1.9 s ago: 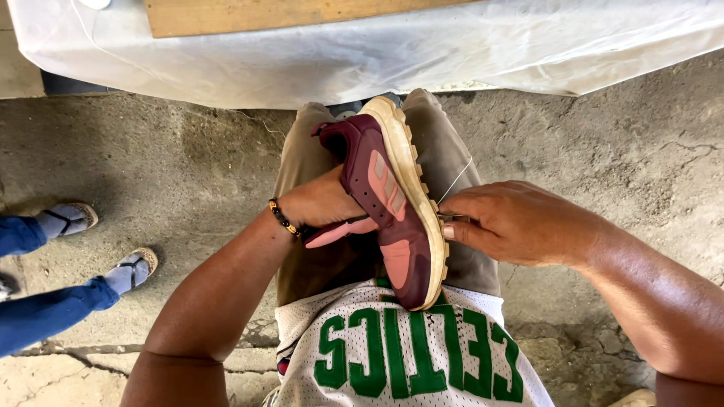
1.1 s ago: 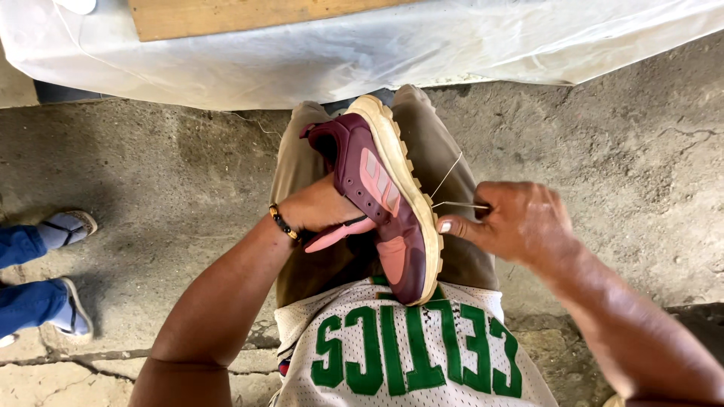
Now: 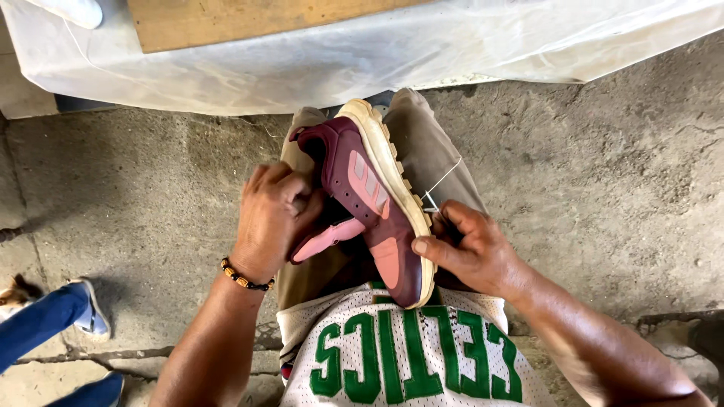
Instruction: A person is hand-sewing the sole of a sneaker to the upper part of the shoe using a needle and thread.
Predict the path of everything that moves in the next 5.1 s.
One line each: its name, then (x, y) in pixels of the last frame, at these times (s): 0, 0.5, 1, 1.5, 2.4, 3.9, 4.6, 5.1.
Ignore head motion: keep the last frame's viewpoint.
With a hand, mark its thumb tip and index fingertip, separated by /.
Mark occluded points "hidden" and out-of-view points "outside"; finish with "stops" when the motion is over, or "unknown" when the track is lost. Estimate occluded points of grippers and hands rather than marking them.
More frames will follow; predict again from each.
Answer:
maroon and pink sneaker: (378, 201) (377, 199) (376, 201) (376, 200) (379, 233) stops
wooden-handled stitching awl: (441, 219) (452, 203) (459, 210) (492, 229) (521, 217) (486, 198) (531, 107) (528, 139)
white sewing thread: (443, 181) (439, 185) (443, 205) (445, 201) (472, 170) (441, 176) (447, 154) (433, 149)
left hand: (317, 196)/(305, 197) (368, 202)/(365, 195) (364, 212)/(370, 197) (362, 212)/(368, 194) (465, 154)/(458, 163) (435, 95)/(438, 102) (462, 145)/(467, 148) (307, 120)/(306, 97)
right hand: (415, 246)/(436, 241) (466, 210)/(450, 202) (471, 209)/(458, 205) (488, 213)/(466, 219) (489, 222)/(476, 219) (476, 168)/(463, 175) (499, 124)/(494, 101) (503, 142)/(509, 123)

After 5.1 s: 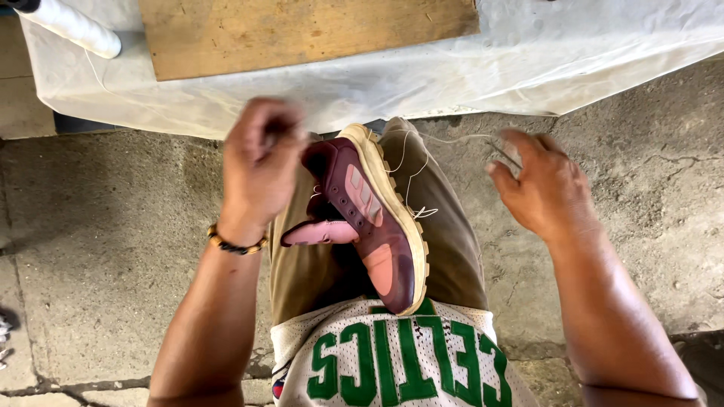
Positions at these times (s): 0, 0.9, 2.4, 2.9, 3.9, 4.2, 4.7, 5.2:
wooden-handled stitching awl: (509, 162) (440, 226) (425, 233) (465, 201) (458, 211) (453, 215) (467, 211) (452, 252)
white sewing thread: (424, 170) (415, 220) (438, 197) (424, 208) (421, 214) (419, 215) (424, 207) (425, 208)
left hand: (311, 140)/(312, 119) (351, 232)/(348, 228) (305, 213)/(282, 226) (276, 189)/(269, 190) (436, 398)/(468, 376) (460, 326)/(466, 323) (345, 155)/(359, 166) (380, 256)/(383, 230)
right hand: (487, 163)/(492, 147) (426, 237)/(423, 226) (399, 248)/(423, 246) (435, 207)/(440, 206) (437, 216)/(440, 198) (432, 215)/(436, 198) (459, 203)/(444, 197) (461, 269)/(441, 230)

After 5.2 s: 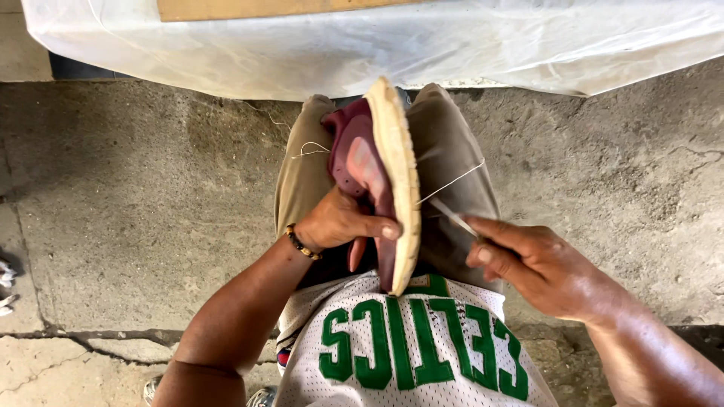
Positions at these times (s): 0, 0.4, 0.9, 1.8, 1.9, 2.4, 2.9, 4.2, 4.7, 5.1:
maroon and pink sneaker: (378, 184) (376, 186) (376, 187) (386, 187) (387, 186) (381, 187) (394, 200) (384, 205) (378, 195) (384, 194)
wooden-handled stitching awl: (475, 234) (474, 238) (471, 237) (451, 232) (446, 231) (469, 204) (468, 213) (454, 218) (465, 207) (481, 205)
left hand: (397, 233)/(402, 205) (388, 237)/(397, 205) (391, 238)/(399, 211) (417, 243)/(396, 229) (416, 243)/(403, 228) (397, 227)/(407, 225) (412, 217)/(421, 198) (403, 222)/(412, 188) (393, 220)/(348, 216) (351, 180)/(333, 183)
right hand: (484, 253)/(465, 209) (483, 255)/(457, 223) (485, 255)/(457, 225) (487, 246)/(448, 227) (477, 245)/(440, 228) (470, 213)/(445, 199) (465, 220)/(450, 208) (452, 222)/(441, 217) (462, 216)/(446, 205) (475, 213)/(461, 205)

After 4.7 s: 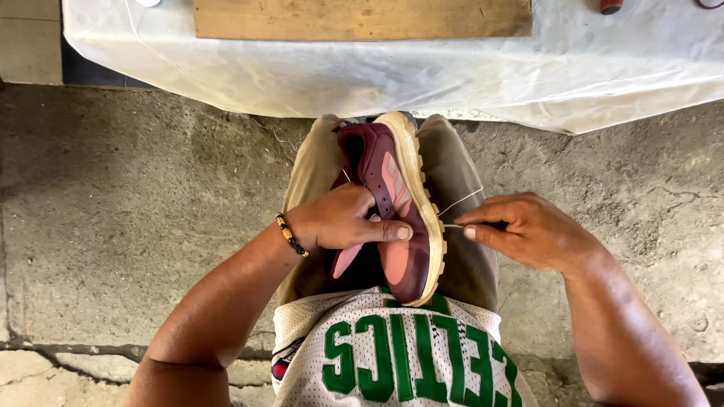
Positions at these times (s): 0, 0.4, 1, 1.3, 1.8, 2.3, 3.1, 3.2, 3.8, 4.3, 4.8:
wooden-handled stitching awl: (473, 226) (487, 225) (484, 224) (472, 225) (476, 227) (471, 238) (473, 238) (474, 237) (486, 235) (473, 254) (472, 226)
white sewing thread: (460, 200) (460, 200) (460, 200) (337, 168) (458, 203) (459, 208) (461, 211) (461, 210) (461, 206) (461, 211) (458, 206)
left hand: (407, 233)/(362, 228) (369, 193)/(350, 196) (344, 181)/(339, 176) (303, 159)/(311, 162) (379, 167)/(380, 158) (352, 178)/(340, 166) (388, 221)/(403, 185) (377, 231)/(400, 197) (382, 231)/(397, 200) (385, 225)/(398, 206) (383, 206)/(393, 211)
right hand: (470, 234)/(455, 223) (482, 232)/(469, 224) (478, 230)/(463, 223) (466, 226)/(453, 224) (469, 227)/(457, 228) (470, 237)/(458, 232) (447, 242)/(470, 257) (447, 239)/(474, 255) (457, 240)/(483, 247) (479, 223)/(466, 239) (451, 250)/(462, 246)

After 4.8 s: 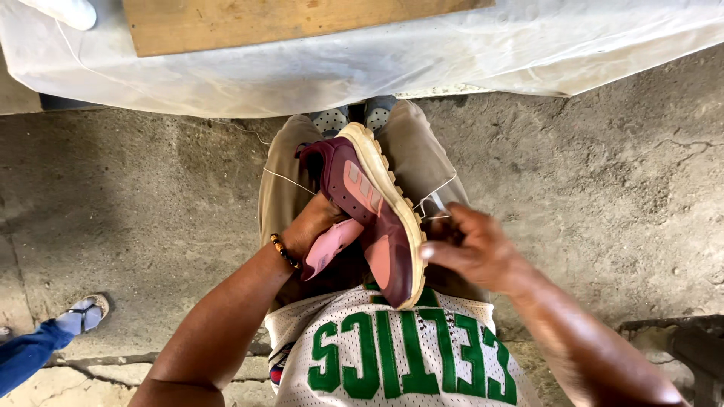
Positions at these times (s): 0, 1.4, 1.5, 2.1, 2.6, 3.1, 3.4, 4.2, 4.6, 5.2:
maroon and pink sneaker: (374, 213) (370, 212) (370, 213) (383, 216) (367, 229) (372, 264) (372, 264) (372, 264) (372, 264) (371, 221)
wooden-handled stitching awl: (448, 220) (450, 219) (450, 220) (516, 183) (548, 163) (580, 169) (620, 165) (551, 176) (459, 230) (444, 234)
white sewing thread: (432, 200) (429, 218) (429, 218) (451, 180) (453, 153) (478, 161) (500, 155) (493, 153) (463, 166) (434, 203)
left hand: (356, 207)/(369, 211) (322, 226)/(313, 219) (322, 224)/(312, 218) (353, 213)/(306, 241) (366, 227)/(360, 238) (320, 196)/(313, 187) (437, 201)/(433, 205) (442, 203)/(448, 195) (453, 143)/(460, 132) (321, 217)/(322, 209)
right hand: (427, 248)/(440, 242) (463, 220)/(453, 216) (460, 220)/(450, 217) (520, 154)/(491, 156) (570, 123)/(540, 102) (609, 133)/(583, 109) (668, 123)/(628, 99) (564, 124)/(553, 118) (439, 196)/(434, 202) (448, 208)/(420, 172)

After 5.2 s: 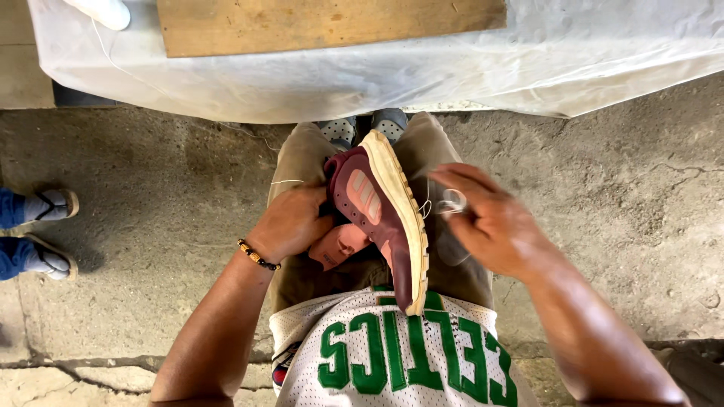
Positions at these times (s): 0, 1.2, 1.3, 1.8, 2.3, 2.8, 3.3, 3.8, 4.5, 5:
maroon and pink sneaker: (380, 218) (374, 211) (373, 210) (374, 211) (381, 214) (368, 210) (345, 212) (258, 185) (231, 168) (198, 159)
wooden-handled stitching awl: (452, 232) (443, 233) (442, 233) (432, 236) (453, 231) (458, 234) (497, 218) (501, 230) (501, 252) (490, 164)
white sewing thread: (441, 205) (432, 216) (432, 217) (425, 224) (442, 215) (450, 221) (463, 198) (435, 208) (395, 227) (436, 168)
left hand: (331, 214)/(331, 207) (324, 213)/(304, 212) (315, 207)/(296, 210) (275, 201)/(261, 216) (279, 168)/(262, 165) (396, 261)/(378, 263) (385, 240)/(385, 223) (342, 209)/(341, 189) (317, 185)/(309, 180) (275, 182)/(262, 160)
right hand: (456, 207)/(431, 171) (404, 236)/(446, 231) (405, 235)/(443, 232) (405, 239)/(435, 238) (414, 236)/(434, 236) (431, 236)/(429, 219) (482, 224)/(483, 216) (492, 245)/(514, 242) (493, 240)/(491, 249) (471, 157)/(460, 158)

